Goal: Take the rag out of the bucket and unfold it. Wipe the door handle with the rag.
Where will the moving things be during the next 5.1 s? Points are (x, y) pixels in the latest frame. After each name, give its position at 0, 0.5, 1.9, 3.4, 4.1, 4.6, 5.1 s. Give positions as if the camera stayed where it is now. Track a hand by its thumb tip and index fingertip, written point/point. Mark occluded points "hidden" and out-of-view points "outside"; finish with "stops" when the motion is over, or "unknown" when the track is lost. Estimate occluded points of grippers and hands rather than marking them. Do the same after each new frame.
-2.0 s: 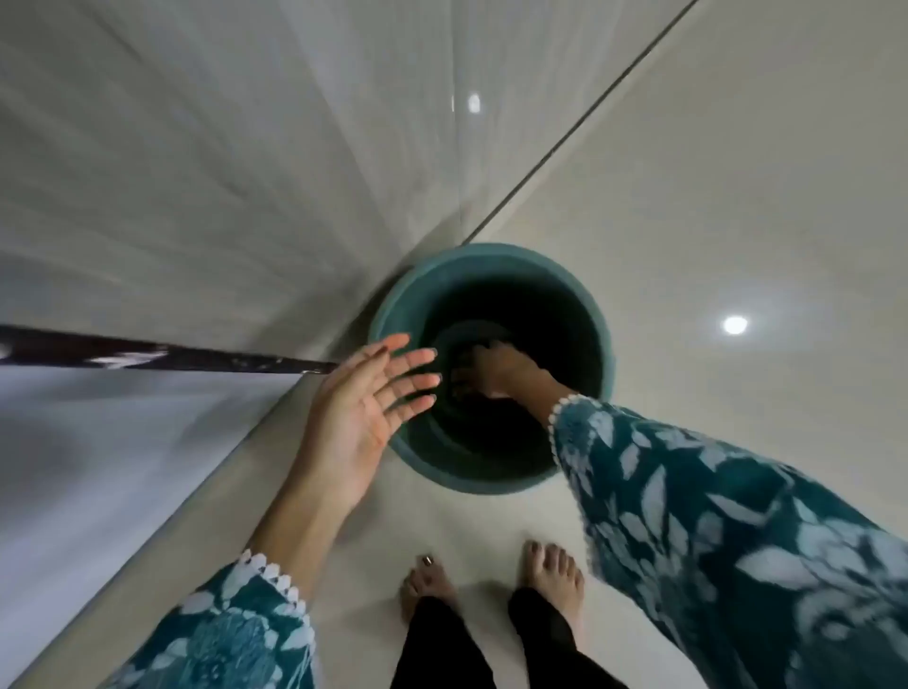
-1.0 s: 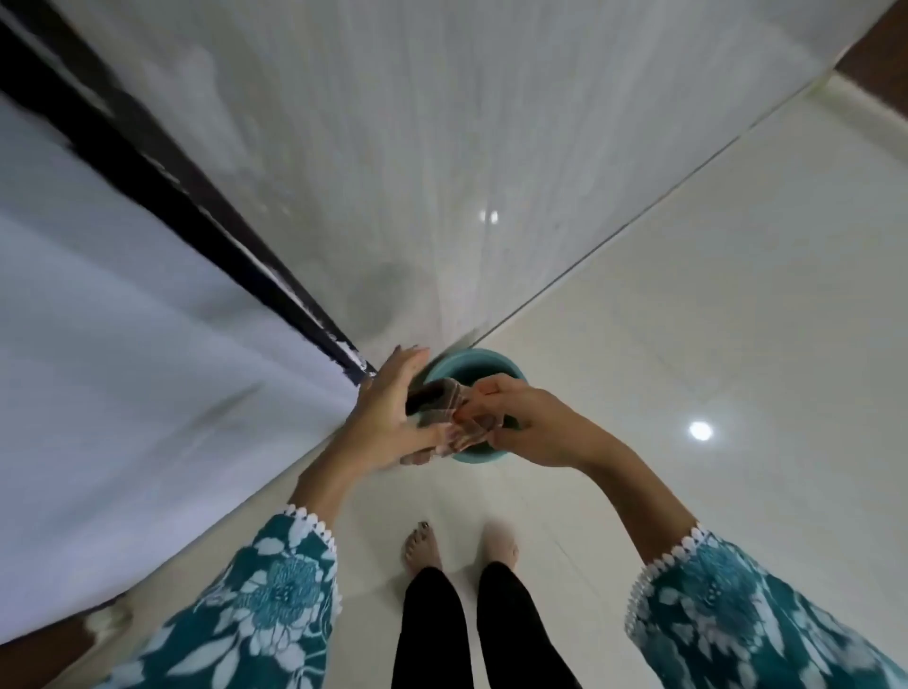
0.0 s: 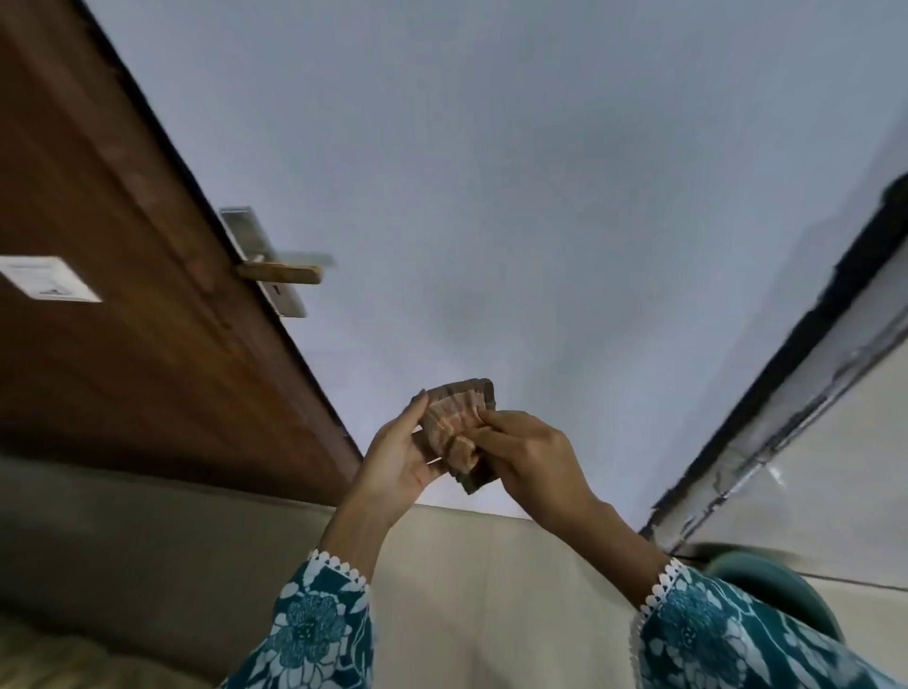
brown plaid rag: (463, 429) (375, 385) (311, 358) (297, 327) (234, 243) (239, 272) (220, 265)
left hand: (429, 396)/(458, 406) (362, 399)/(371, 388) (279, 343)/(300, 337) (303, 316)/(293, 311) (119, 198)/(118, 182) (159, 192)/(117, 153) (154, 191)/(110, 149)
right hand: (486, 442)/(466, 442) (410, 313)/(401, 321) (356, 381)/(346, 384) (280, 300)/(277, 268) (227, 239)/(224, 231) (252, 285)/(243, 259) (225, 266)/(231, 265)

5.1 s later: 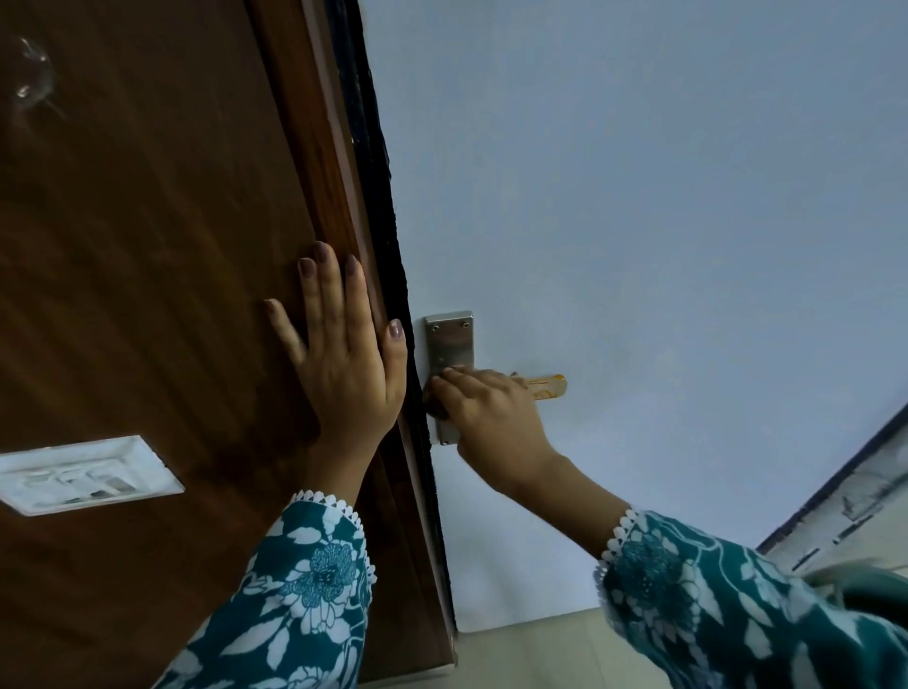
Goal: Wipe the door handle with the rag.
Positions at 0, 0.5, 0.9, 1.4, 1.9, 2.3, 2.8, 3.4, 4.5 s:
brown plaid rag: (441, 398) (453, 390) (503, 384) (547, 378) (545, 379) (506, 383) (530, 383) (549, 386) (533, 439)
left hand: (383, 307)/(333, 252) (382, 317)/(331, 262) (386, 317)/(336, 264) (387, 318)/(339, 268) (386, 320)/(337, 268) (387, 324)/(340, 269) (387, 332)/(339, 279) (388, 356)/(350, 306) (385, 359)/(346, 308)
right hand: (468, 399)/(445, 395) (492, 398)/(466, 400) (525, 395)/(499, 391) (562, 395)/(541, 384) (560, 407)/(541, 384) (522, 419)/(501, 380) (538, 412)/(527, 371) (553, 402)/(545, 359) (543, 424)/(529, 405)

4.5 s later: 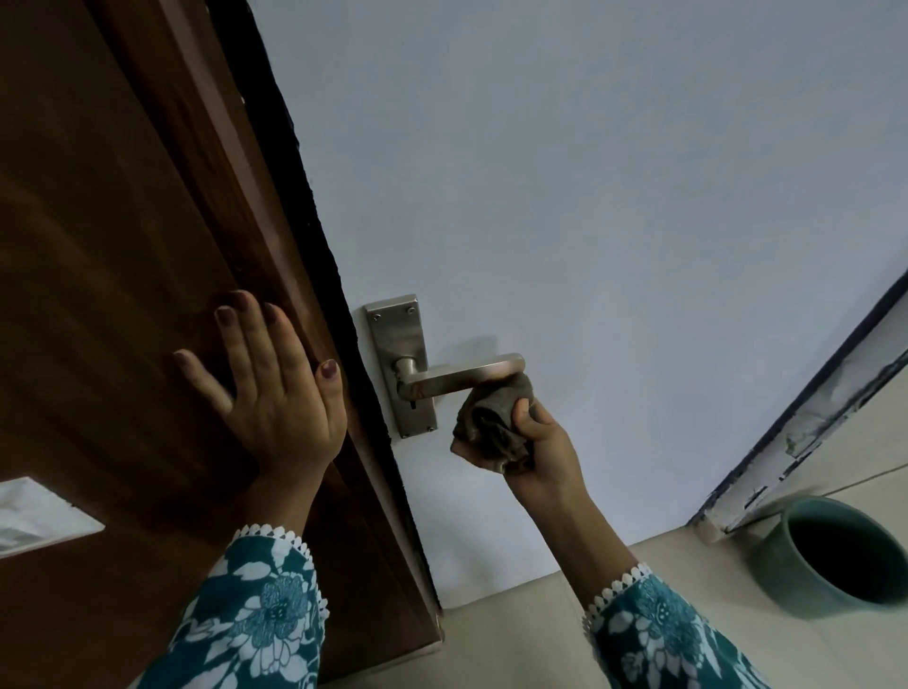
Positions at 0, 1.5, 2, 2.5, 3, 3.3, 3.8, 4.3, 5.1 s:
brown plaid rag: (495, 422) (461, 429) (403, 446) (395, 436) (467, 429) (432, 376) (432, 381) (451, 378) (474, 384)
left hand: (321, 357)/(262, 304) (338, 384)/(291, 337) (337, 388)/(291, 340) (336, 384)/(289, 339) (334, 385)/(287, 338) (335, 385)/(290, 340) (335, 386)/(290, 341) (334, 385)/(290, 337) (330, 379)/(282, 334)
right hand: (504, 406)/(489, 387) (470, 404)/(449, 388) (412, 430)/(387, 409) (403, 420)/(375, 402) (472, 422)/(468, 381) (414, 396)/(383, 383) (403, 408)/(372, 394) (449, 401)/(422, 369) (471, 407)/(444, 381)

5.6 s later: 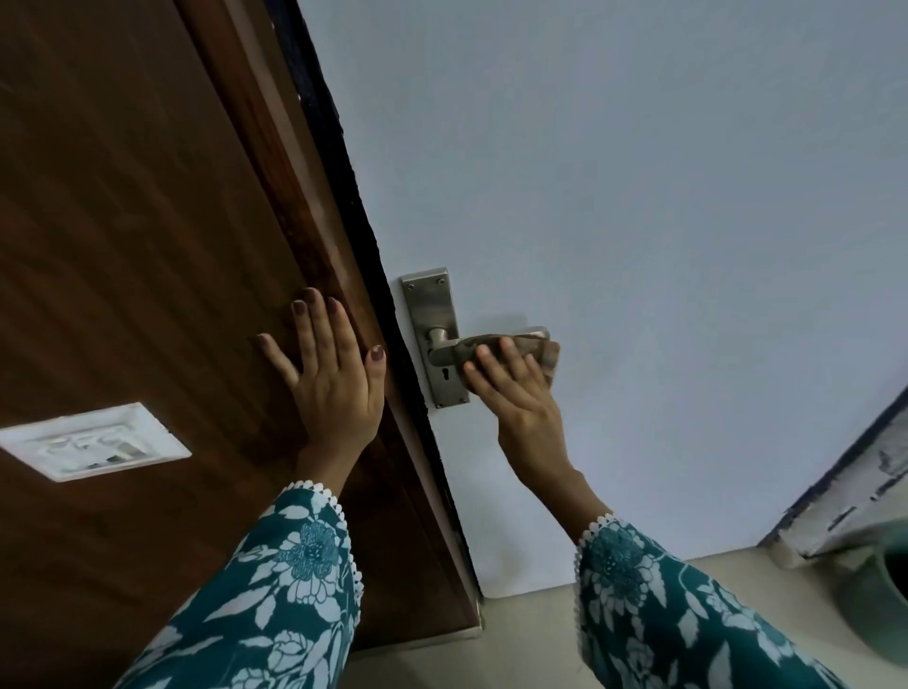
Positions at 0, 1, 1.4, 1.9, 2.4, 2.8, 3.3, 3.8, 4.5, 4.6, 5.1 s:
brown plaid rag: (508, 357) (479, 374) (562, 380) (462, 367) (462, 367) (529, 360) (519, 358) (477, 339) (536, 349) (519, 353) (506, 352)
right hand: (504, 385)/(473, 356) (454, 387)/(440, 358) (544, 397)/(538, 353) (451, 383)/(463, 341) (451, 381)/(461, 349) (519, 367)/(536, 337) (508, 364)/(520, 328) (482, 343)/(470, 307) (520, 371)/(520, 340) (503, 371)/(501, 343) (494, 356)/(497, 341)

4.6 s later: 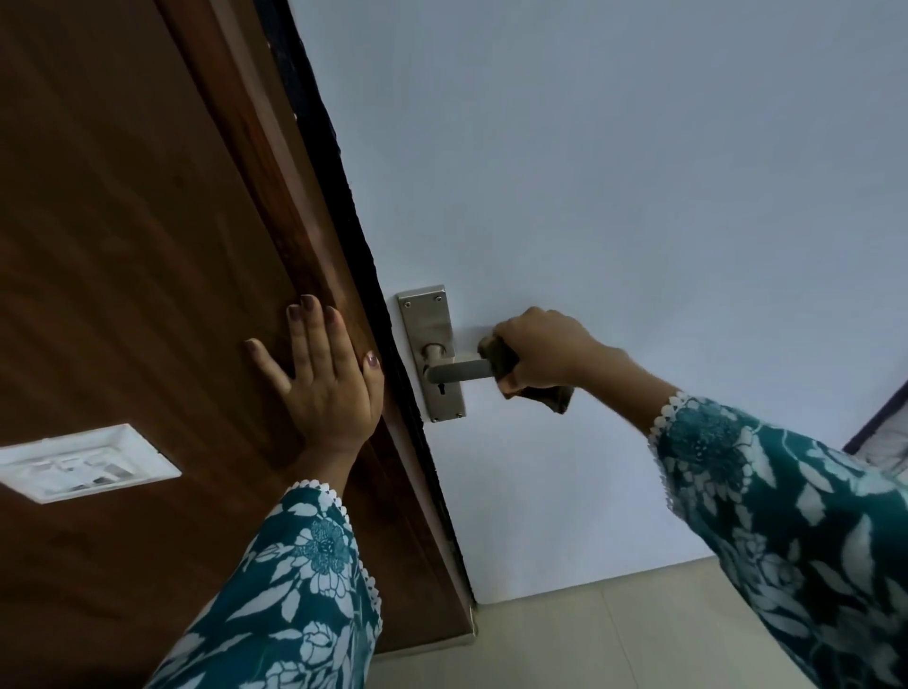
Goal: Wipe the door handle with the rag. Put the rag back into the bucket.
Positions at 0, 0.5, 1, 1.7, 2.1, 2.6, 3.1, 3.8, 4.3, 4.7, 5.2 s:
brown plaid rag: (518, 369) (505, 368) (512, 380) (478, 394) (414, 404) (539, 383) (587, 422) (608, 426) (674, 406) (784, 374) outside
left hand: (363, 345)/(324, 304) (363, 344)/(326, 302) (361, 346)/(325, 304) (362, 344)/(323, 303) (367, 349)/(329, 306) (364, 343)/(322, 302) (472, 402)/(410, 358) (562, 392)/(586, 399) (626, 378)/(633, 376) (728, 329)/(754, 348) outside
right hand: (502, 389)/(499, 359) (492, 372)/(495, 356) (525, 355)/(502, 347) (487, 375)/(490, 357) (413, 384)/(417, 374) (532, 368)/(539, 358) (618, 396)/(587, 390) (670, 395)/(641, 393) (732, 376)/(723, 399) (736, 413)/(736, 364) outside

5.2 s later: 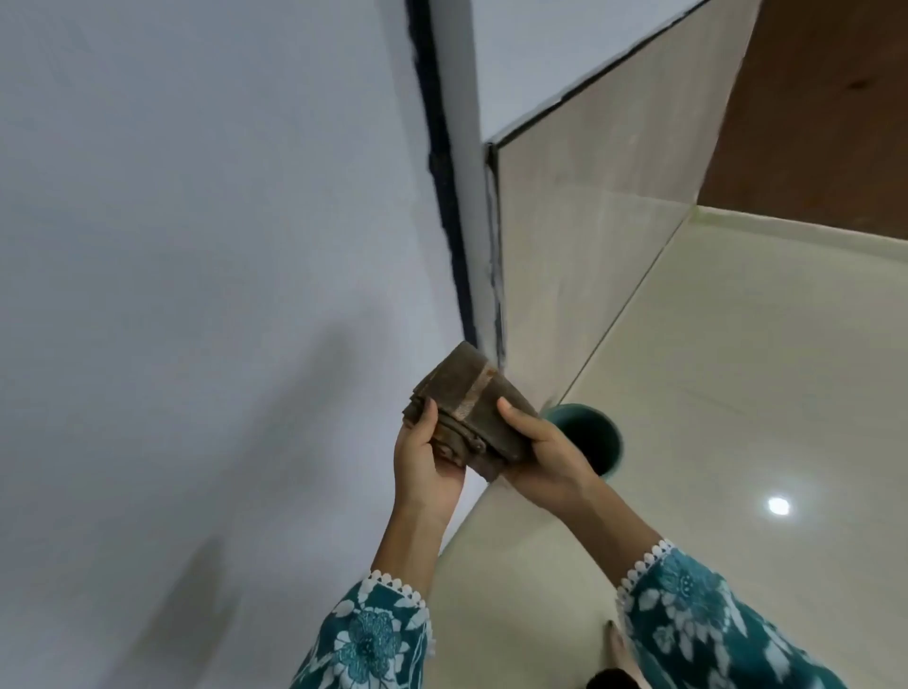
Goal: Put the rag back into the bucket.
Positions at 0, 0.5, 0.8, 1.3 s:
brown plaid rag: (472, 411) (607, 353) (623, 383) (566, 461)
left hand: (438, 400)/(452, 388) (543, 371)/(543, 369) (552, 376)/(552, 376) (541, 430)/(543, 426)
right hand: (492, 407)/(473, 404) (617, 347)/(612, 344) (629, 381)/(627, 381) (570, 453)/(572, 455)

